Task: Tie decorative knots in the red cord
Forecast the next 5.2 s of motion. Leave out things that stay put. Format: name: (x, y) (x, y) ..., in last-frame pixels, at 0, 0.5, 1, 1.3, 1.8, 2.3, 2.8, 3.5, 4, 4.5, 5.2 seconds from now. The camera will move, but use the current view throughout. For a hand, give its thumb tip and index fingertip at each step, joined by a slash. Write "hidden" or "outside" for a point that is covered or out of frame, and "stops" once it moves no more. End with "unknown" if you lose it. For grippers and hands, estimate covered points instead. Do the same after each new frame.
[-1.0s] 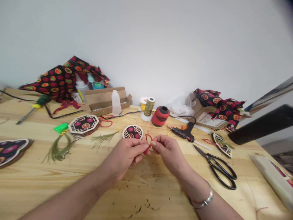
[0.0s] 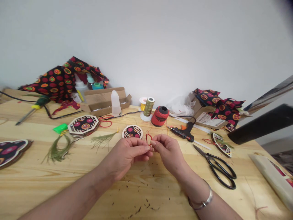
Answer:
left hand: (151, 146)/(151, 149) (148, 150)/(154, 150) (150, 153)/(156, 153) (149, 145)/(150, 144) (152, 145)/(151, 145) (150, 147)/(151, 146) (152, 148)/(151, 147) (148, 149)/(148, 155) (148, 142)/(148, 147) (149, 142)/(146, 149) (148, 141)/(148, 146)
right hand: (151, 142)/(152, 145) (152, 142)/(152, 145) (151, 143)/(152, 145) (150, 144)/(151, 147) (151, 144)/(151, 146) (151, 144)/(151, 146) (151, 145)/(151, 148) (149, 145)/(149, 148) (145, 148)/(147, 150) (146, 147)/(150, 152) (152, 143)/(150, 148)

